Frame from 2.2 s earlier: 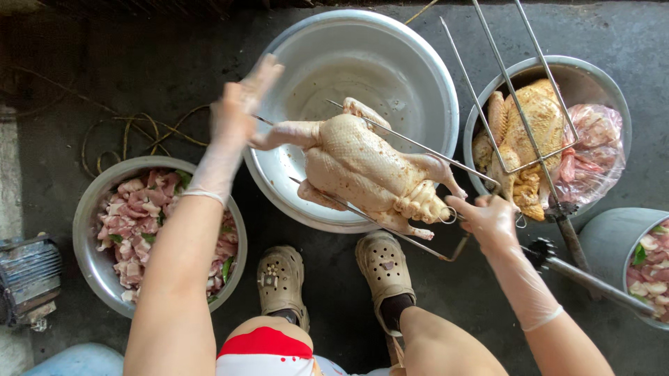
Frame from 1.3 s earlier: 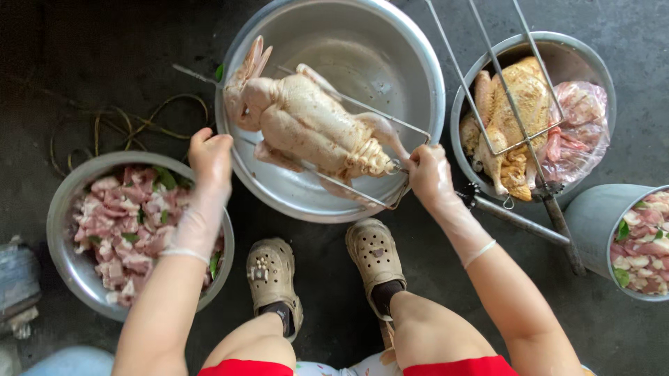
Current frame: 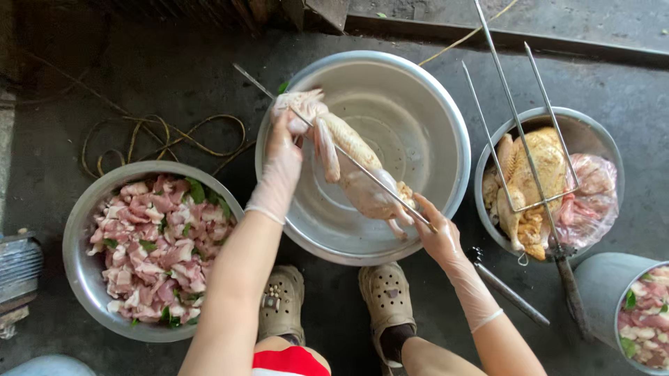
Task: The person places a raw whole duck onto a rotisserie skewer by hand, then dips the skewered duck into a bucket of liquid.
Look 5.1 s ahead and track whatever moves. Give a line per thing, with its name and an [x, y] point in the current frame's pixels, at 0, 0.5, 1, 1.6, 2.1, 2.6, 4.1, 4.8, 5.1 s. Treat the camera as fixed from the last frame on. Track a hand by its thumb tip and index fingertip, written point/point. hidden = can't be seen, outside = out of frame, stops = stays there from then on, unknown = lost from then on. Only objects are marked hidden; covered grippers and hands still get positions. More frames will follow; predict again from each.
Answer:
three-pronged rotisserie skewer: [431, 228] [449, 234] [453, 239] [458, 245] [462, 242] [473, 230] [456, 201] [439, 213] [446, 217]
left hand: [289, 113]/[291, 104] [263, 103]/[271, 94] [287, 106]/[278, 70] [301, 121]/[282, 82] [307, 124]/[298, 114] [299, 123]/[284, 100] [258, 144]/[284, 140] [262, 117]/[269, 123] [263, 119]/[271, 125]
right hand: [415, 217]/[419, 195] [429, 217]/[425, 197] [432, 220]/[431, 204] [434, 226]/[434, 211] [434, 224]/[434, 214] [447, 221]/[449, 209] [437, 199]/[442, 186] [420, 219]/[428, 207] [431, 215]/[435, 212]

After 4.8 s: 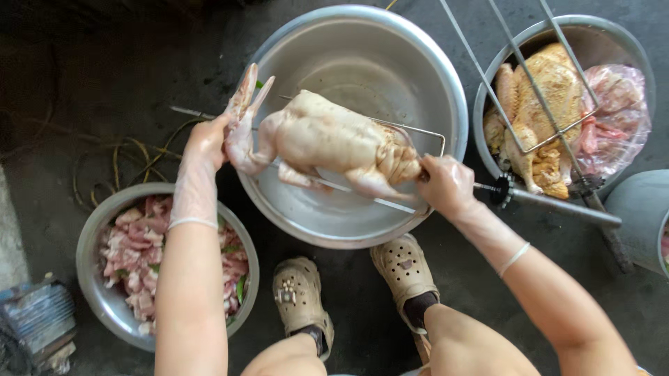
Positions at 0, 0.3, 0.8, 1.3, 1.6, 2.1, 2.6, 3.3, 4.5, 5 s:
raw whole duck with long neck: [329, 136] [328, 141] [323, 143] [268, 158] [244, 132] [234, 162] [214, 158] [208, 154] [202, 144] [190, 140]
three-pronged rotisserie skewer: [434, 172] [440, 175] [455, 165] [421, 107] [391, 46] [372, 52] [347, 41] [339, 35] [327, 37] [358, 41]
left hand: [229, 110]/[239, 115] [228, 113]/[241, 117] [205, 128]/[234, 133] [124, 203]/[149, 191] [77, 232]/[123, 208] [76, 289]/[133, 249] [75, 298]/[112, 256] [57, 311]/[111, 262] [23, 319]/[82, 266] [34, 311]/[103, 255]
right hand: [414, 183]/[420, 168] [423, 177]/[426, 173] [434, 168]/[437, 169] [403, 114]/[400, 111] [371, 36]/[371, 36] [351, 34]/[343, 29] [333, 29]/[319, 18] [335, 17]/outside outside outside

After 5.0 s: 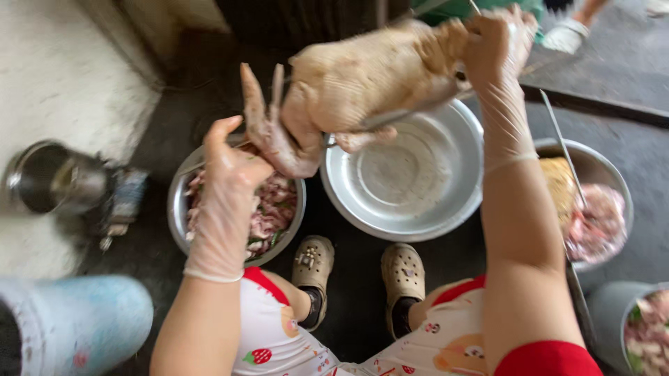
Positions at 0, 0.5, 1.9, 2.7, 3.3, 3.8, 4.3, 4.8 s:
pale raw whole bird: hidden hidden outside outside outside outside [567, 250] [402, 183]
left hand: [236, 115]/[268, 118] [400, 95]/[398, 84] [436, 166]/[436, 149] [408, 174]/[400, 155] [419, 165]/[414, 150] [443, 178]/[438, 164] [391, 165]/[384, 150] [363, 161]/[355, 148]
right hand: [477, 34]/[473, 33] [514, 50]/[519, 56] outside outside outside outside [600, 298]/[663, 294] [423, 195]/[434, 193]

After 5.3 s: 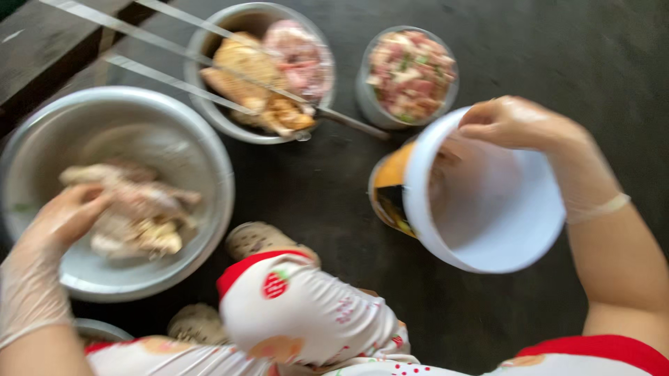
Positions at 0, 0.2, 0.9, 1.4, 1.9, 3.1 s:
pale raw whole bird: hidden [432, 191] [453, 192] [470, 193] [594, 126] [159, 164]
left hand: [112, 197]/[102, 189] [123, 197]/[111, 187] [115, 227]/[96, 219] [150, 181]/[141, 169] [354, 162]/[345, 84] [170, 182]/[168, 184]
right hand: [459, 136]/[457, 129] [455, 174]/[456, 167] [440, 177]/[445, 167] [481, 201]/[501, 187] [618, 216]/[667, 216] [428, 149]/[425, 140]

